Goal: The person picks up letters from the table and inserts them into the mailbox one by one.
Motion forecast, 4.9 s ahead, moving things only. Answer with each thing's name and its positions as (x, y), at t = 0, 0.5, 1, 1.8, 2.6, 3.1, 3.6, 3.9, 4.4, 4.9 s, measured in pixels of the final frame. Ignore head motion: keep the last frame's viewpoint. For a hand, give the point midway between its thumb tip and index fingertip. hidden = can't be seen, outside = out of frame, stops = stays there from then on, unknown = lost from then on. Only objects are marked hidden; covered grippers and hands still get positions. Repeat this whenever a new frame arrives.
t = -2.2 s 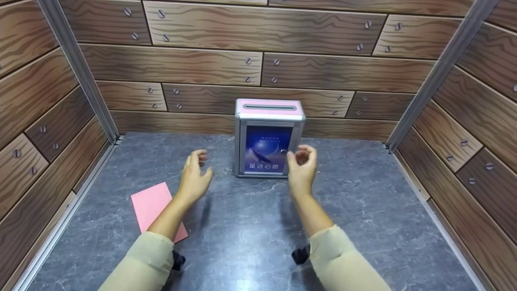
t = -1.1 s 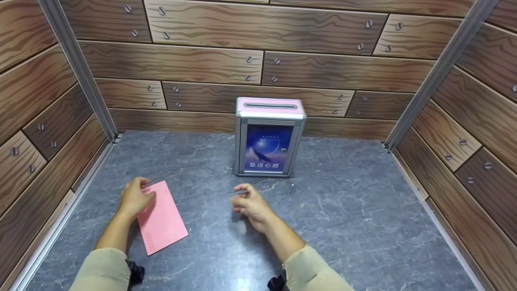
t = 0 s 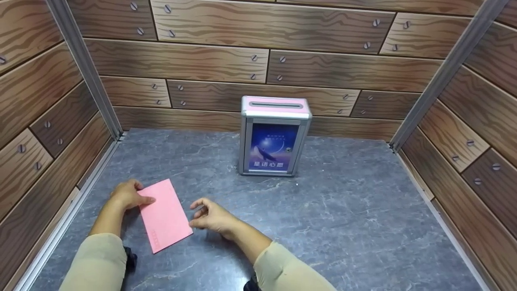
pink envelope: (165, 215) (165, 214) (165, 213) (173, 210) (179, 205) (189, 205) (204, 203) (216, 200) (231, 203) (244, 208)
left hand: (158, 197) (158, 196) (156, 192) (165, 186) (170, 181) (180, 177) (196, 173) (206, 170) (222, 173) (235, 177)
right hand: (200, 219) (201, 225) (201, 226) (206, 227) (210, 224) (217, 224) (230, 224) (240, 217) (254, 194) (265, 175)

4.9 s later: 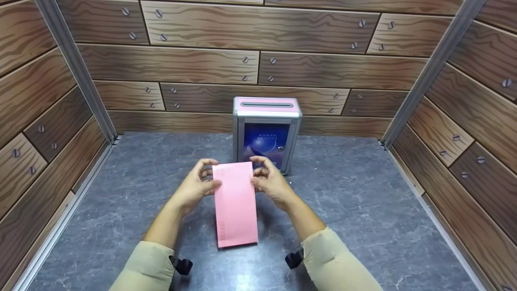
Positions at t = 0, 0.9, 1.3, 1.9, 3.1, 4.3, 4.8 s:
pink envelope: (235, 205) (255, 197) (261, 193) (264, 185) (266, 159) (271, 128) (273, 106)
left hand: (229, 177) (247, 174) (253, 171) (256, 162) (258, 136) (260, 111) (261, 92)
right hand: (258, 173) (275, 171) (281, 166) (285, 158) (291, 137) (300, 108) (306, 92)

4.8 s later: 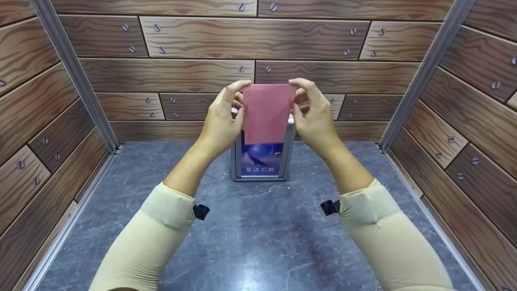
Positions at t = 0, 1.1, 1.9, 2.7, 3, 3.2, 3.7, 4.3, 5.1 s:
pink envelope: (267, 114) (268, 101) (270, 99) (269, 108) stops
left hand: (255, 100) (257, 97) (258, 95) (260, 107) (258, 107) (258, 107) (259, 110) (259, 112) (259, 117)
right hand: (299, 99) (299, 92) (299, 92) (295, 105) (292, 105) (292, 105) (290, 109) (289, 110) (289, 113)

